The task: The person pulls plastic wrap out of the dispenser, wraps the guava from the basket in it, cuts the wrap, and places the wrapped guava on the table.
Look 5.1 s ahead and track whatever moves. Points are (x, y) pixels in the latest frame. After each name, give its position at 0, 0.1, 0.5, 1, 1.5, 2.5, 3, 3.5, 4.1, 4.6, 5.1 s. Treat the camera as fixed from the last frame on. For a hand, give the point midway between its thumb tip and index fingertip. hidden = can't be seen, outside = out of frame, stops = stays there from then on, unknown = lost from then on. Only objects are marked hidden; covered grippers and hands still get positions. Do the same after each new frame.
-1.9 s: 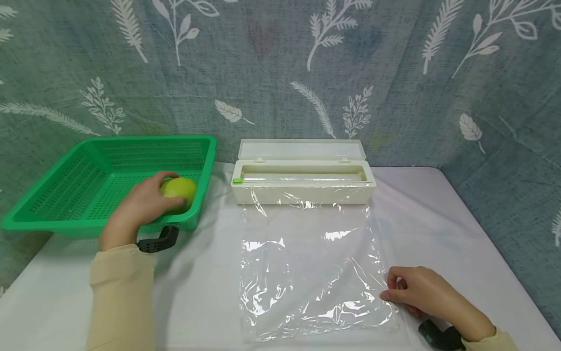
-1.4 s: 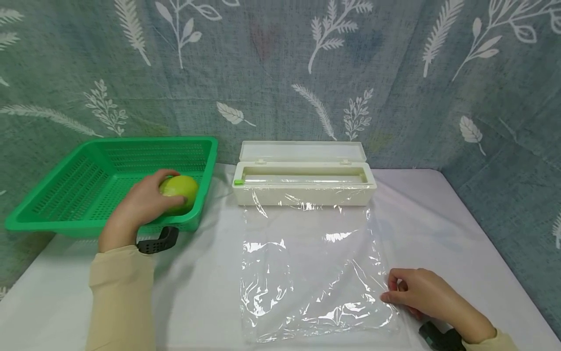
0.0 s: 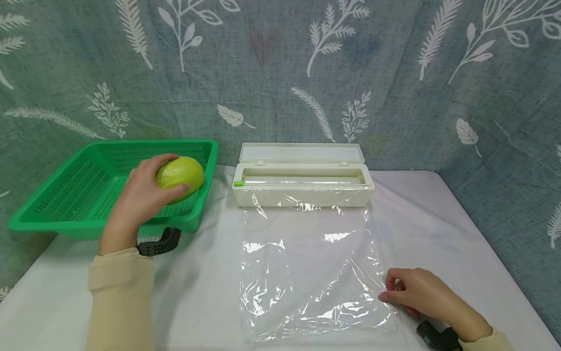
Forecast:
green guava: (181, 177) (182, 175) (194, 171) (213, 172) (251, 182) (312, 225) (320, 247) (323, 257) stops
left hand: (173, 169) (176, 166) (187, 163) (206, 165) (242, 175) (304, 220) (315, 243) (317, 249) (311, 250) stops
right hand: (373, 293) (373, 294) (373, 294) (372, 294) (372, 294) (373, 294) (374, 294) (374, 292) (379, 287) (384, 306) (381, 326)

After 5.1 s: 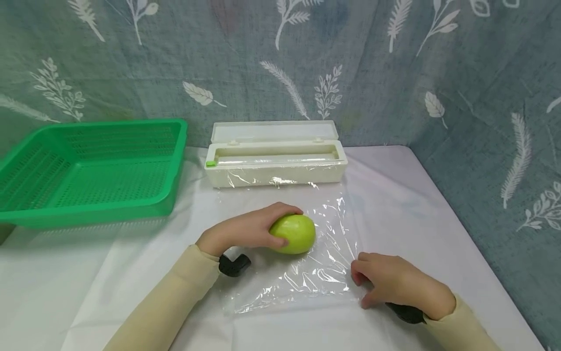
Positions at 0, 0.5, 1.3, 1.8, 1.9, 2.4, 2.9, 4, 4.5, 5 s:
clear plastic wrap sheet: (292, 257) (291, 257) (287, 259) (289, 255) (289, 255) (290, 256) (288, 254) (281, 230) (283, 225) (288, 222)
right hand: (351, 294) (347, 279) (343, 262) (338, 267) (338, 265) (336, 274) (337, 247) (299, 213) (289, 203) (286, 204)

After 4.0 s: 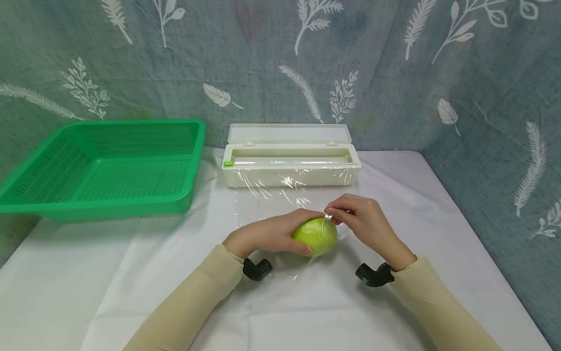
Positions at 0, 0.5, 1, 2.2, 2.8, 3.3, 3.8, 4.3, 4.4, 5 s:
clear plastic wrap sheet: (302, 229) (301, 226) (304, 223) (305, 224) (303, 224) (302, 224) (295, 225) (290, 225) stops
left hand: (307, 234) (303, 235) (303, 229) (299, 229) (296, 229) (297, 231) (279, 230) (257, 289) (255, 293) (239, 283)
right hand: (316, 213) (306, 204) (301, 205) (304, 226) (303, 231) stops

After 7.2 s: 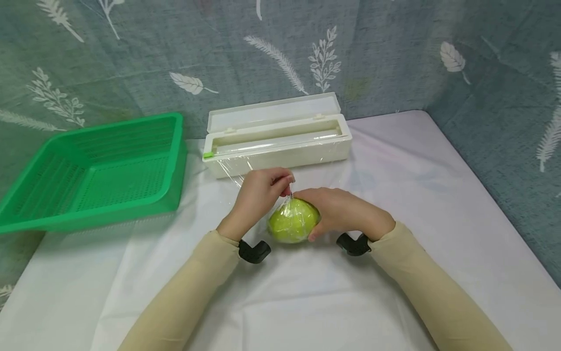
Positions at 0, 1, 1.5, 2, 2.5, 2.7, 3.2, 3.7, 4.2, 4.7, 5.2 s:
green guava: (294, 221) (288, 219) (288, 220) (287, 219) (286, 218) (286, 217) (291, 214) (288, 211) stops
clear plastic wrap sheet: (289, 207) (287, 206) (285, 208) (285, 207) (283, 206) (282, 206) (288, 203) (284, 201) (276, 201) (278, 203) (281, 202)
left hand: (282, 182) (287, 185) (288, 190) (289, 191) (286, 189) (276, 188) (284, 217) (279, 218) (278, 215) stops
right hand: (291, 220) (290, 214) (285, 216) (285, 216) (286, 217) (286, 217) (289, 218) (284, 215) (274, 218) (275, 205) (279, 193)

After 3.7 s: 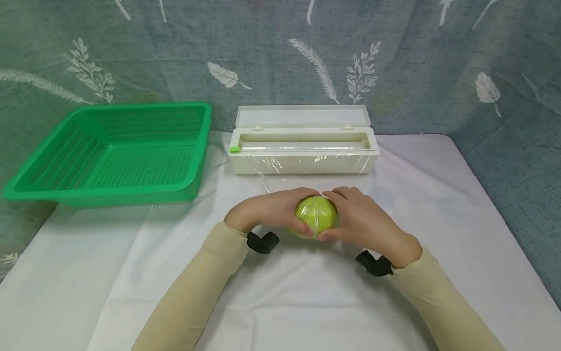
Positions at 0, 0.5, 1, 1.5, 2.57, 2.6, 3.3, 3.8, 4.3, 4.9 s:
right hand: (311, 219) (304, 221) (306, 208) (309, 197) (312, 190) (312, 190) (304, 202) (308, 194) (315, 185) (305, 208)

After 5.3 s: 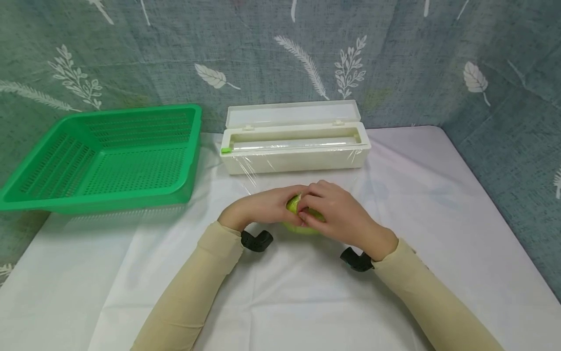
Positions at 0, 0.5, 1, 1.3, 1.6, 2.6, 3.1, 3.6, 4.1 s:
green guava: (305, 213) (300, 211) (297, 207) (294, 204) (291, 199) (292, 194) (291, 192) (294, 187) (293, 181)
clear plastic wrap sheet: (296, 205) (298, 204) (295, 199) (293, 196) (291, 196) (290, 189) (290, 187) (294, 182) (292, 175)
left hand: (301, 214) (298, 210) (296, 200) (294, 198) (289, 186) (269, 192) (274, 179) (279, 181) (276, 172)
right hand: (290, 214) (289, 217) (287, 210) (282, 206) (278, 200) (278, 193) (277, 190) (282, 179) (283, 178)

